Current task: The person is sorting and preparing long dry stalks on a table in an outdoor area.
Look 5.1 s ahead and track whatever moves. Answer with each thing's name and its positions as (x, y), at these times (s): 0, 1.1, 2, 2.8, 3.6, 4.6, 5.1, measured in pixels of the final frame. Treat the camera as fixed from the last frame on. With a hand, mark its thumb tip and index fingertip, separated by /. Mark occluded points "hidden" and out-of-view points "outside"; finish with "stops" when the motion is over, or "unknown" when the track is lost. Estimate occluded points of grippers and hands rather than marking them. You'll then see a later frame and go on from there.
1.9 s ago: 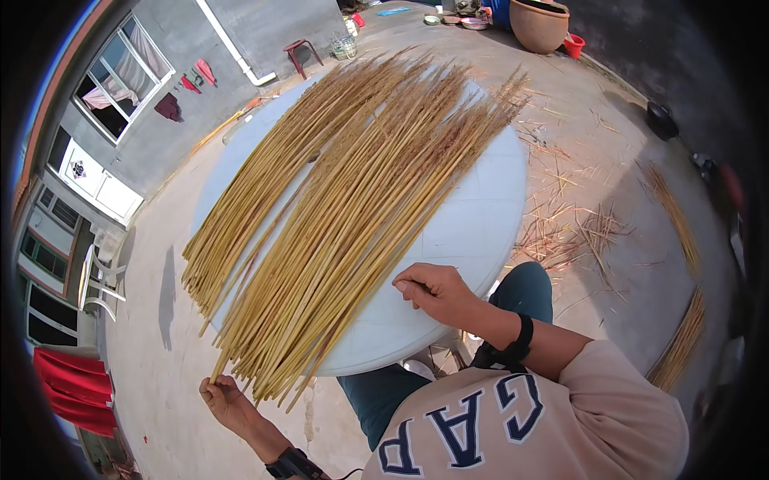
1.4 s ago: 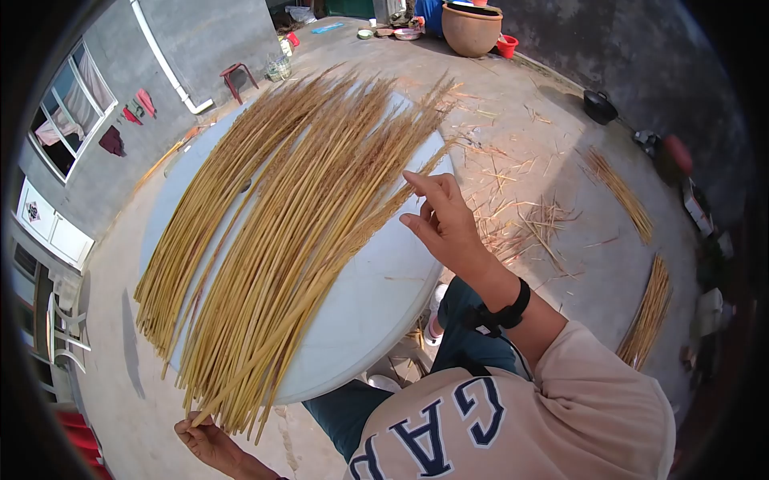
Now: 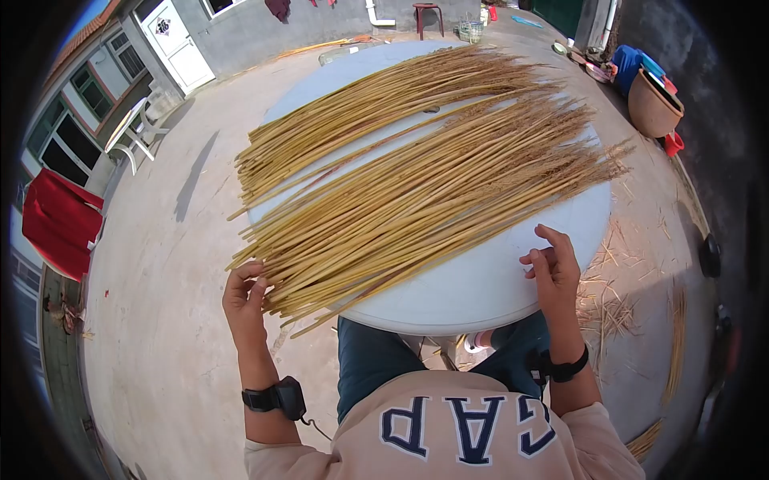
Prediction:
long dry stalk with seed head: hidden hidden hidden hidden (374, 136) (340, 92) (359, 91)
left hand: (262, 278)/(259, 270) (385, 200)/(371, 165) (358, 187)/(343, 159) (312, 202)/(308, 183) (294, 190)/(291, 186) (236, 129)/(239, 127) (231, 137)/(236, 131)
right hand: (538, 252)/(544, 225) (493, 265)/(492, 257) (493, 262)/(491, 258) (493, 262)/(491, 256) (493, 263)/(492, 257) stops

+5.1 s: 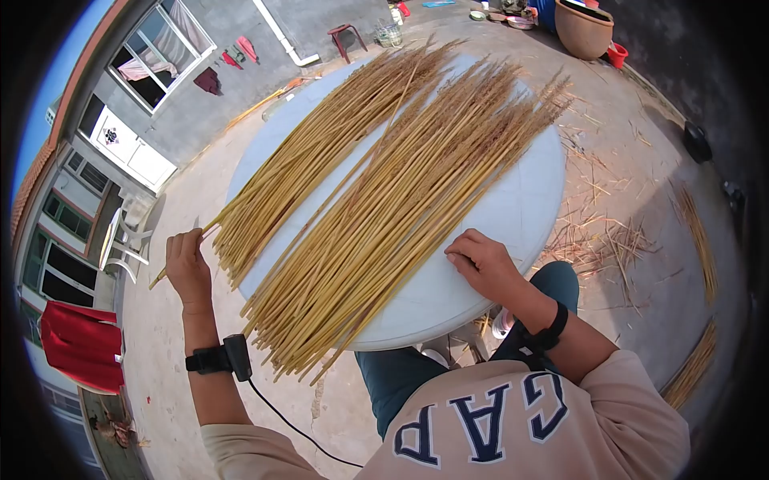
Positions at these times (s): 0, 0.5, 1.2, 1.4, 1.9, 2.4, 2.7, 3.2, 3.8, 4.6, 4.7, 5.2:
long dry stalk with seed head: (276, 156) (250, 171) (197, 158) (294, 141) (356, 127) (338, 158) (336, 170) (330, 184) (322, 187) (340, 154) (348, 154) (406, 118)
left hand: (192, 236)/(193, 231) (164, 257)/(165, 252) (230, 289)/(233, 271) (337, 261)/(343, 247) (409, 225)/(409, 213) (411, 226)/(406, 220) (409, 225)/(406, 219) (393, 223)/(394, 211) (394, 225)/(395, 216) (406, 227)/(416, 223) (412, 229)/(422, 225) (446, 249)/(450, 244)
right hand: (454, 256)/(452, 252) (454, 258)/(453, 253) (452, 258)/(450, 254) (455, 261)/(450, 256) (438, 273)/(439, 257) (439, 261)/(434, 262) (459, 240)/(448, 251) (617, 170)/(594, 159) (469, 266)/(464, 257) (590, 189)/(565, 180) (591, 175)/(559, 169) (429, 201)/(433, 201)

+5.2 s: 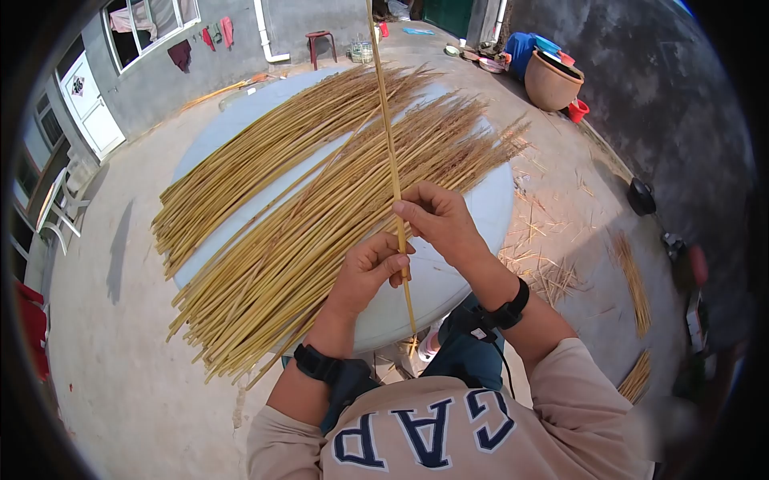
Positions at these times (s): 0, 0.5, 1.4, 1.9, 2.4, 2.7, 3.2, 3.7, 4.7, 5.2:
long dry stalk with seed head: (388, 126) (376, 141) (290, 194) (300, 187) (279, 191) (314, 178) (325, 163) (313, 161) (206, 228) (195, 281)
left hand: (405, 257)/(407, 253) (405, 259)/(407, 251) (337, 222)/(350, 226) (344, 223)/(354, 225) (329, 222)/(342, 220) (337, 222)/(351, 224) (375, 236)/(384, 238) (364, 231)/(369, 226) (223, 235)/(235, 231) (202, 281)/(212, 276)
right hand: (395, 208)/(397, 209) (399, 208)/(394, 218) (485, 207)/(474, 214) (420, 280)/(411, 279) (420, 289)/(417, 288) (404, 327)/(407, 322) (521, 199)/(532, 174) (397, 287)/(398, 290) (397, 306)/(402, 305) (404, 294)/(405, 298)

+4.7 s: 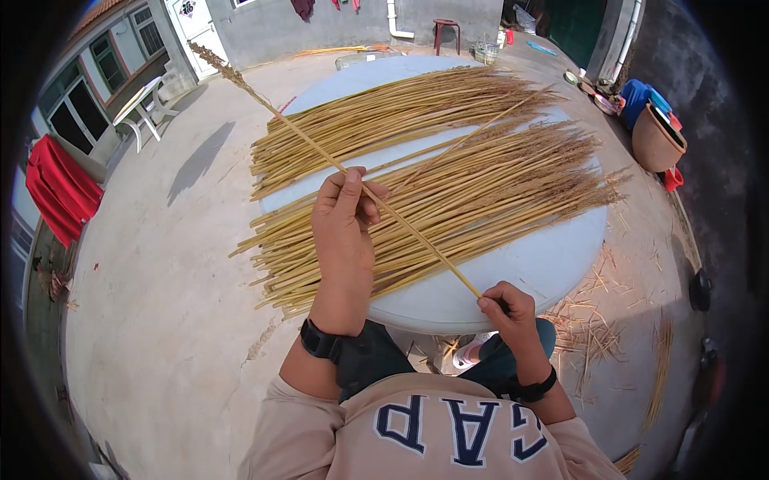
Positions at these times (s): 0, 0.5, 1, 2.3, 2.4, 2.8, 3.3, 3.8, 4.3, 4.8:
long dry stalk with seed head: (333, 162) (301, 207) (325, 220) (322, 218) (339, 209) (380, 178) (377, 176) (658, 218) (465, 160) (435, 167)
reddish dry leaf sheath: hidden hidden hidden hidden hidden hidden hidden (644, 210) (452, 202) (416, 211)
left hand: (354, 173)/(365, 174) (310, 209)/(322, 209) (327, 218)/(338, 222) (332, 227)/(344, 221) (364, 234)/(373, 224) (437, 271)/(442, 253) (438, 280)/(448, 279) (435, 299)/(440, 301) (470, 264)/(473, 250) (449, 243)/(447, 251)
right hand: (480, 302)/(485, 302) (491, 292)/(489, 297) (462, 310)/(465, 303) (454, 326)/(451, 322) (452, 319)/(448, 320) (459, 305)/(457, 309) (459, 306)/(461, 309) (613, 266)/(599, 268) (490, 269)/(480, 273) (461, 265)/(450, 274)

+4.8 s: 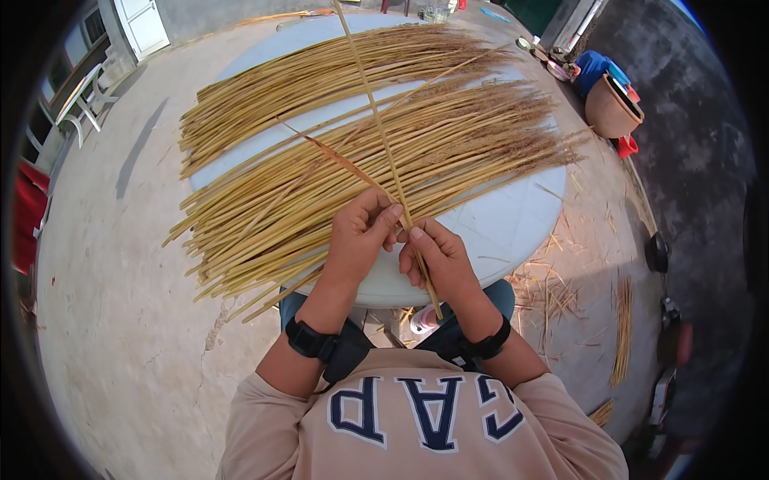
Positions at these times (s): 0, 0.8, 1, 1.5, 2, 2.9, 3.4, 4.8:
long dry stalk with seed head: (379, 120) (429, 120) (427, 128) (380, 121) (104, 60) hidden hidden hidden
reddish dry leaf sheath: (357, 172) (415, 245) hidden hidden hidden hidden hidden hidden
left hand: (397, 207)/(396, 216) (390, 279)/(393, 273) (408, 262)/(413, 254) (407, 208)/(413, 210) (134, 132)/(171, 114) (275, 202)/(268, 199) (199, 215)/(197, 205) (218, 160)/(217, 155)
right hand: (413, 231)/(401, 241) (434, 219)/(416, 226) (435, 220)/(416, 227) (415, 239)/(404, 250) (398, 255)/(398, 264) stops

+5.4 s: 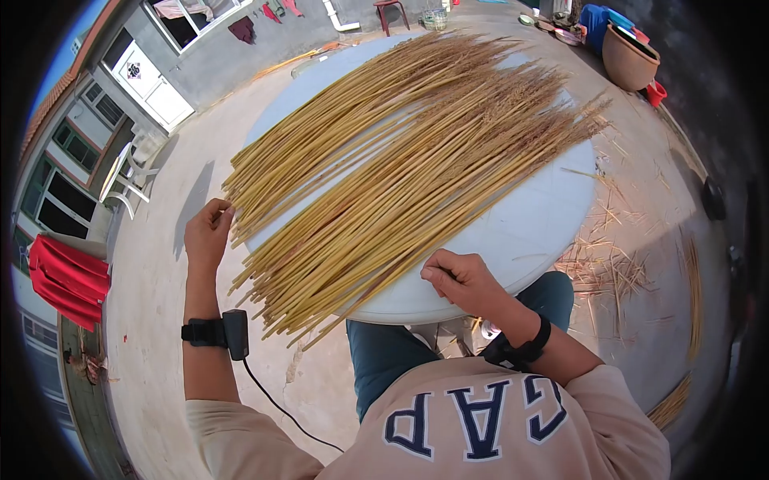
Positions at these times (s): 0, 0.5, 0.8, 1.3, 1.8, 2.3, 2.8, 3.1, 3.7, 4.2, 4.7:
long dry stalk with seed head: hidden hidden hidden (326, 125) (309, 143) (310, 62) (534, 153) (514, 152) (495, 133) (486, 139) (532, 150)
left hand: (229, 211)/(227, 209) (219, 210)/(218, 211) (229, 210)/(228, 214) (227, 215)/(229, 223) (193, 243)/(192, 240) (232, 252)/(236, 252) (440, 282)/(440, 272) (443, 272)/(441, 261) (439, 265)/(436, 257) (437, 268)/(431, 254) (445, 279)/(443, 265)
right hand: (426, 273)/(429, 279) (428, 272)/(431, 279) (428, 272)/(431, 279) (429, 271)/(432, 277) (428, 275)/(430, 276) (428, 274)/(425, 273) (466, 237)/(451, 240) (452, 246)/(445, 245) (443, 256)/(444, 261) (443, 265)/(450, 270) (535, 201)/(505, 192)

